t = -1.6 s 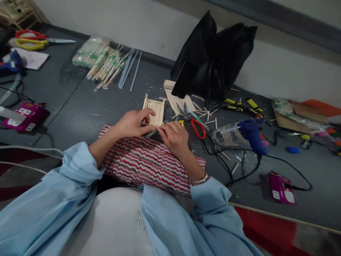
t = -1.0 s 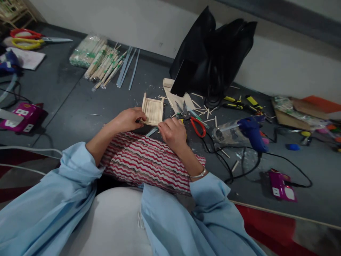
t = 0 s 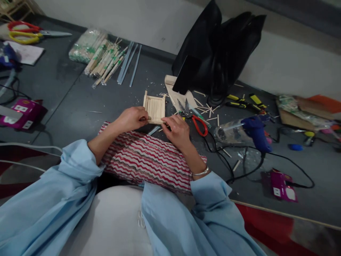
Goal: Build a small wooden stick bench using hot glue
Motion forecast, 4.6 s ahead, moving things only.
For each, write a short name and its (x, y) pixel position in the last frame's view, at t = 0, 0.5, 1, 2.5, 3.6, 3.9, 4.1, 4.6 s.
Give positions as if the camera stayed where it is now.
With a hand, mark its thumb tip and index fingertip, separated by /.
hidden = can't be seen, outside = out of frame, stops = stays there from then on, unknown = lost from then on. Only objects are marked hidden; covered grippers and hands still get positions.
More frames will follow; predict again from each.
red and yellow scissors: (191, 116) (191, 116) (191, 116) (167, 127) stops
left hand: (145, 121)/(146, 121) (145, 120)/(147, 120) (156, 123)/(157, 124) (155, 117)/(157, 117) (156, 117)/(155, 121) (155, 117)/(155, 120) (154, 118)/(157, 119) (155, 121)/(158, 122)
right hand: (162, 123)/(160, 119) (162, 122)/(160, 122) (165, 123)/(163, 119) (163, 130)/(164, 120) (166, 131)/(161, 119) (165, 130)/(162, 119) stops

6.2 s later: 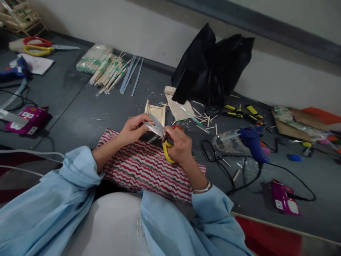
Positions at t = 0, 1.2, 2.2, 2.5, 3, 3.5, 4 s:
thin wooden stick: (149, 124) (152, 120) (161, 132) (152, 126) (153, 128) (154, 129) (155, 130)
red and yellow scissors: (166, 137) (171, 132) (168, 134) (185, 124) (181, 124) (184, 127) (184, 127)
left hand: (153, 125)/(152, 126) (153, 123)/(154, 124) (155, 130)/(161, 133) (151, 121)/(155, 120) (150, 126)/(156, 121) (149, 129)/(156, 124) (148, 129)/(151, 127)
right hand: (164, 139)/(161, 127) (168, 133)/(168, 123) (166, 135)/(164, 125) (183, 128)/(184, 120) (168, 129)/(168, 121) (159, 130)/(157, 128) (159, 130)/(157, 129)

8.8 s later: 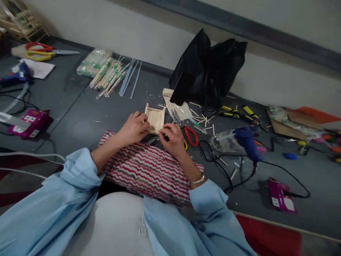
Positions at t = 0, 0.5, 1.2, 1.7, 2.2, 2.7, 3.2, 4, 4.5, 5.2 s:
thin wooden stick: (154, 133) (157, 135) (148, 117) (147, 116) (151, 121) (151, 123) (151, 123) (150, 122) (149, 120) (151, 123)
blue hot glue gun: (247, 141) (247, 141) (247, 141) (245, 135) (182, 135) (179, 136) (178, 136) (177, 137) (181, 136) (181, 135)
left hand: (147, 130)/(148, 129) (152, 138)/(154, 137) (149, 118)/(155, 116) (149, 117)/(151, 117) (154, 123)/(154, 121) (155, 124)/(154, 122) (155, 125)/(155, 123) (155, 124)/(155, 122) (154, 121)/(154, 119) (155, 126)/(157, 118)
right hand: (160, 132)/(158, 132) (159, 137)/(156, 135) (238, 143)/(275, 125) (236, 140)/(271, 127) (172, 138)/(172, 135) (170, 140)/(170, 140) (169, 140)/(170, 140) (168, 140)/(169, 140) (174, 139)/(172, 141) (174, 137)/(172, 140)

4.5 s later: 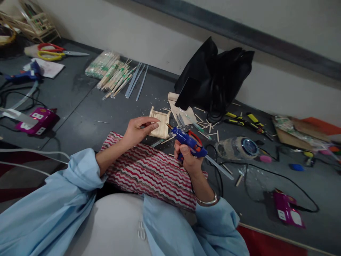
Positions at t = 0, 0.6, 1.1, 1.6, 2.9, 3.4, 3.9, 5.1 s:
thin wooden stick: (155, 123) (157, 126) (156, 113) (156, 125) (158, 127) (157, 127) (156, 122) (158, 126)
blue hot glue gun: (189, 142) (188, 141) (188, 141) hidden (191, 142) (190, 142) (217, 135) (254, 147)

